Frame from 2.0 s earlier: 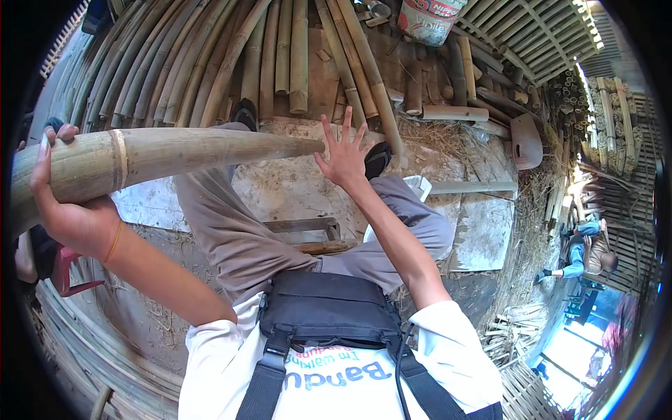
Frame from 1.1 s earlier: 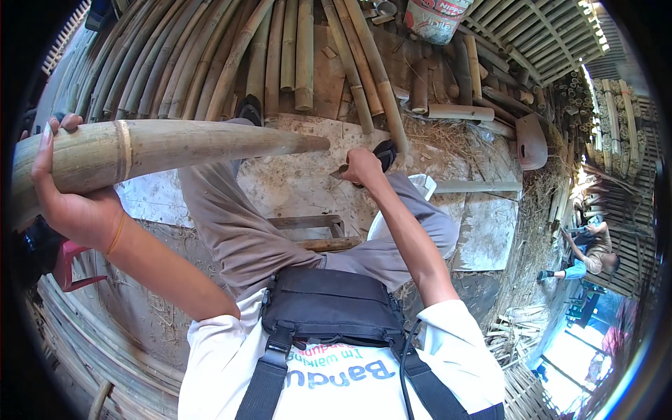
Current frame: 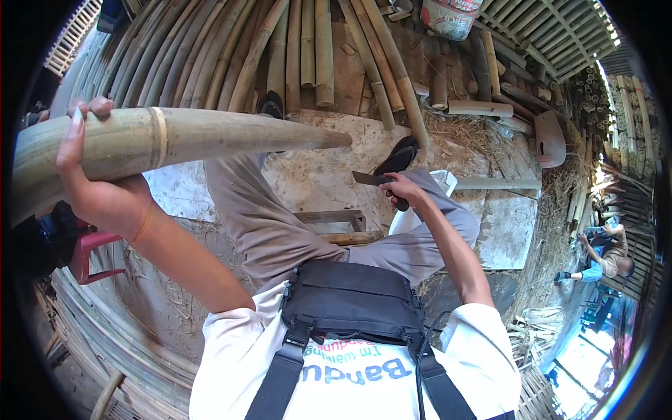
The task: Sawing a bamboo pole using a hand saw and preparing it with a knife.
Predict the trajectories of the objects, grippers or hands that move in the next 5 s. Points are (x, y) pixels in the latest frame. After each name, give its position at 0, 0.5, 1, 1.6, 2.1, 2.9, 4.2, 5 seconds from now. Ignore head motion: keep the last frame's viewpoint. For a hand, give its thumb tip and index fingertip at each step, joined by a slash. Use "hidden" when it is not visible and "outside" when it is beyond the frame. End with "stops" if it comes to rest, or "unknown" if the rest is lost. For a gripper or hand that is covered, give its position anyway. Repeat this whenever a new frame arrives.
long bamboo pole: (202, 134) (204, 169) (211, 162) (211, 158) (211, 137) (229, 124) (204, 133) (210, 149)
black-handled knife: (380, 182) (365, 182) (357, 187) (333, 181) (338, 179) (392, 185) (377, 199) (345, 167)
left hand: (76, 128)/(64, 109) (71, 233)/(49, 191) (69, 225)/(47, 181) (65, 229)/(41, 183) (51, 166)/(51, 128) (50, 140)/(56, 88) (45, 171)/(55, 125) (66, 215)/(48, 161)
right hand: (380, 187)/(384, 176) (381, 215)/(385, 197) (362, 227)/(365, 223) (348, 222)/(352, 211) (349, 222)/(352, 213) (389, 202)/(387, 202) (378, 201)/(378, 206) (354, 181)/(350, 162)

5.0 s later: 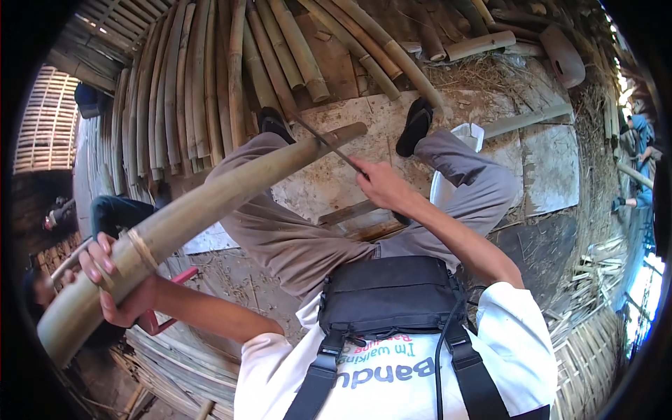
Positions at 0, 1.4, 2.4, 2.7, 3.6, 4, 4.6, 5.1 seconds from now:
long bamboo pole: (200, 208) (212, 219) (209, 203) (207, 207) (202, 203) (205, 198) (199, 187) (204, 164)
black-handled knife: (349, 163) (374, 180) (360, 170) (378, 180) (347, 163) (330, 168) (360, 168) (369, 147)
left hand: (107, 306)/(79, 276) (123, 338)/(77, 309) (118, 312)/(82, 279) (117, 312)/(89, 277) (107, 298)/(70, 259) (92, 286)/(77, 255) (73, 228)/(79, 224) (72, 195)/(73, 197)
right hand: (362, 173)/(353, 155) (375, 208)/(378, 180) (370, 204)/(376, 176) (380, 208)/(383, 208) (364, 211)/(373, 208) (347, 205)/(362, 206) (362, 196)/(369, 202) (370, 176)/(374, 184)

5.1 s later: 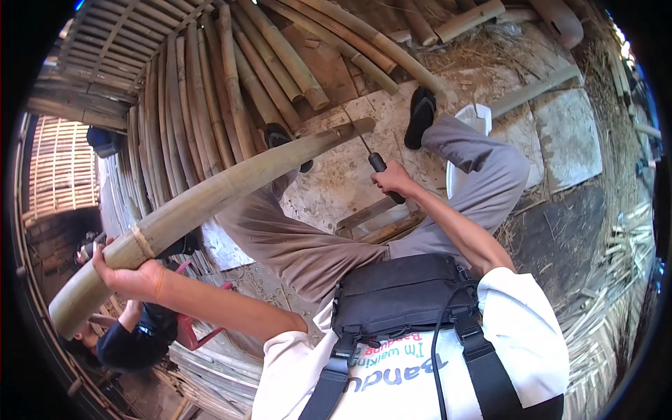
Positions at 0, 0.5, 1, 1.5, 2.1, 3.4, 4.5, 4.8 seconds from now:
long bamboo pole: (205, 198) (206, 200) (197, 194) (195, 203) (179, 175) (196, 206) (206, 198) (207, 200)
black-handled knife: (368, 148) (366, 150) (385, 151) (399, 167) (409, 167) (346, 156) (347, 154) (356, 151)
left hand: (95, 246)/(97, 246) (91, 250)/(91, 246) (85, 246)/(88, 239) (90, 253)/(88, 247) (73, 206)/(73, 240) (100, 287)/(67, 266) (91, 280)/(77, 262) (101, 300)/(73, 282)
right hand: (374, 177)/(380, 183) (372, 178)/(378, 181) (397, 179)/(402, 177) (406, 183)/(417, 181) (413, 179)/(418, 182) (367, 189)/(371, 179) (370, 190)/(371, 182) (377, 185)/(380, 180)

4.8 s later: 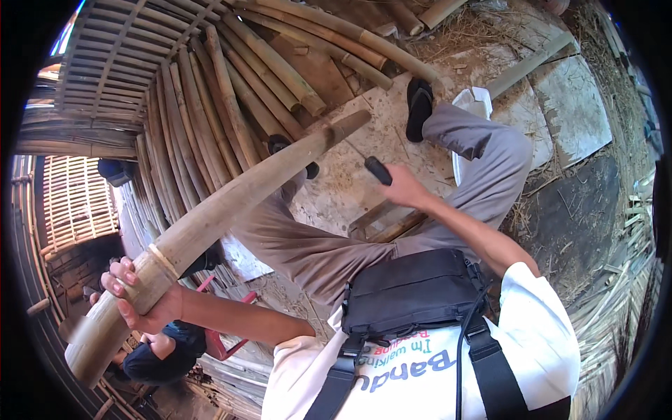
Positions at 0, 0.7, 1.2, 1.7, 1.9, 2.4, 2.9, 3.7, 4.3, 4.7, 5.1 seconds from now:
long bamboo pole: (215, 216) (226, 221) (222, 223) (221, 219) (216, 222) (219, 211) (225, 213) (227, 225) (217, 237) (218, 240) (230, 262)
black-handled knife: (359, 153) (364, 143) (359, 157) (374, 152) (351, 158) (366, 154) (370, 146) (377, 146) (366, 153) (362, 154) (363, 160)
left hand: (125, 309)/(100, 295) (148, 329)/(115, 317) (139, 327)/(113, 316) (135, 306)/(115, 295) (131, 315)/(109, 302) (125, 293)/(110, 281) (140, 310)/(115, 296) (152, 342)/(119, 327) (158, 353)/(118, 324) (148, 356)/(121, 312) (155, 359)/(143, 336)
right hand: (383, 185)/(386, 179) (388, 174)/(392, 169) (390, 192)/(392, 186) (389, 180)/(394, 175) (383, 194)/(382, 188) (383, 180)/(385, 173) (390, 175)/(394, 171) (395, 177)/(399, 171) (400, 189)/(402, 184) (396, 190)/(400, 186) (402, 196)/(404, 187)

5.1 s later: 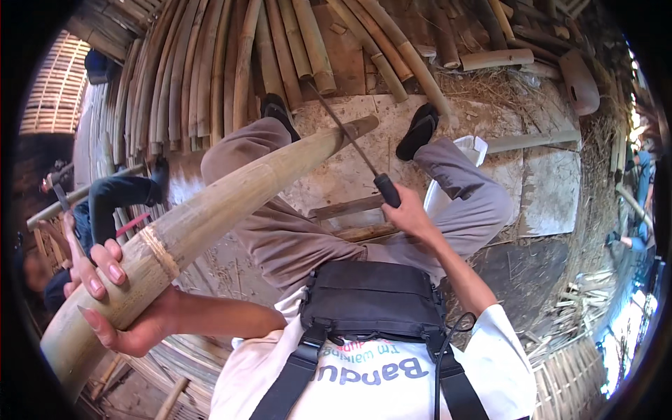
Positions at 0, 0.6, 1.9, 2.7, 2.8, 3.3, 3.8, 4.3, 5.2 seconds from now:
long bamboo pole: (212, 211) (223, 238) (222, 198) (242, 208) (241, 212) (240, 212) (239, 208) (234, 215) (238, 227)
black-handled knife: (362, 155) (390, 161) (368, 169) (381, 160) (373, 173) (371, 175) (370, 160) (366, 165) (382, 168)
left hand: (89, 317)/(76, 278) (165, 367)/(107, 324) (101, 290)/(81, 255) (111, 309)/(97, 282) (110, 322)/(92, 292) (110, 328)/(92, 291) (114, 319)/(95, 288) (111, 327)/(96, 302) (122, 335)/(95, 278)
right hand: (386, 204)/(390, 197) (400, 199)/(404, 198) (382, 205)/(385, 198) (391, 198)/(395, 191) (391, 207)/(393, 199) (385, 206)/(386, 196) (392, 198)/(394, 191) (392, 206)/(393, 198) (400, 207)/(404, 201)

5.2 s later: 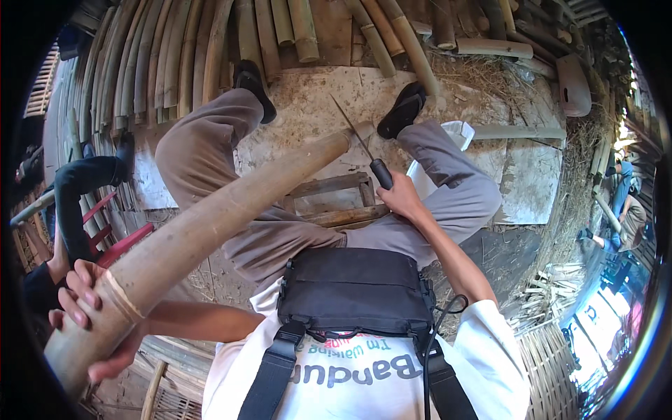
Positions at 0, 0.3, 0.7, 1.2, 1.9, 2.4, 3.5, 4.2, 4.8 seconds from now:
long bamboo pole: (205, 226) (193, 219) (166, 199) (168, 197) (160, 189) (164, 185) (185, 208) (172, 196) (171, 196)
black-handled knife: (364, 146) (352, 146) (330, 131) (330, 154) (321, 149) (333, 135) (343, 137) (360, 139) (341, 146)
left hand: (105, 377)/(61, 316) (73, 311)/(61, 289) (48, 303)/(48, 284) (45, 308)/(41, 285) (38, 285)/(39, 269) (41, 278)/(38, 254) unknown
right hand: (382, 190)/(386, 183) (372, 192)/(373, 182) (353, 178)/(356, 171) (348, 196)/(352, 186) (341, 187)/(344, 179) (350, 175)/(353, 169) (361, 187)/(364, 181) (376, 182)/(380, 180) (359, 186)/(362, 178)

